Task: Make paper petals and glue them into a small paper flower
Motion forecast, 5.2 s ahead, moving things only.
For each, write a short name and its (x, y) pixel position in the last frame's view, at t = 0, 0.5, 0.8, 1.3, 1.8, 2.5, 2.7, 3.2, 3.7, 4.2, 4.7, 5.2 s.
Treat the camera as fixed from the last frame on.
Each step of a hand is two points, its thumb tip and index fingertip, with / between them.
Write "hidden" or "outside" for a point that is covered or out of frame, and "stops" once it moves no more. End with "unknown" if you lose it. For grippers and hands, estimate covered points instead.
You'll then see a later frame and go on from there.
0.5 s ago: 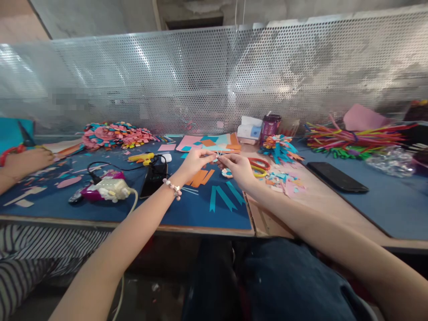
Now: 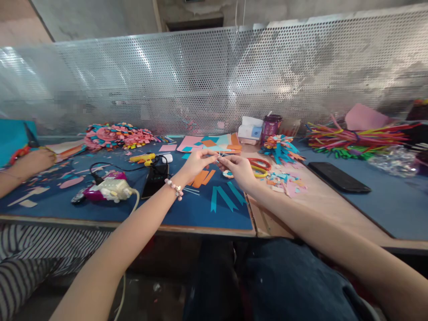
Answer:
small light-blue paper petal: (219, 155) (222, 155) (222, 154) (222, 155) (223, 156) (222, 156) (222, 157) (222, 160) (221, 158) (223, 159) (219, 167) hidden
left hand: (218, 157)/(219, 157) (220, 158)/(222, 159) (219, 157)/(221, 158) (220, 159)/(221, 161) (221, 160)/(221, 162) (221, 159)/(221, 162) (221, 160)/(221, 162) (222, 163)/(223, 164) (221, 161)/(220, 163) (218, 159)/(219, 162) (203, 156)/(203, 159) (200, 153)/(200, 157)
right hand: (220, 158)/(219, 162) (225, 154)/(223, 150) (225, 155)/(222, 151) (226, 155)/(222, 153) (226, 154)/(224, 156) (226, 153)/(226, 156) (226, 153)/(227, 158) (223, 157)/(222, 159) (225, 155)/(224, 159) (225, 155)/(225, 159) (217, 166)/(222, 167) (215, 159)/(215, 161)

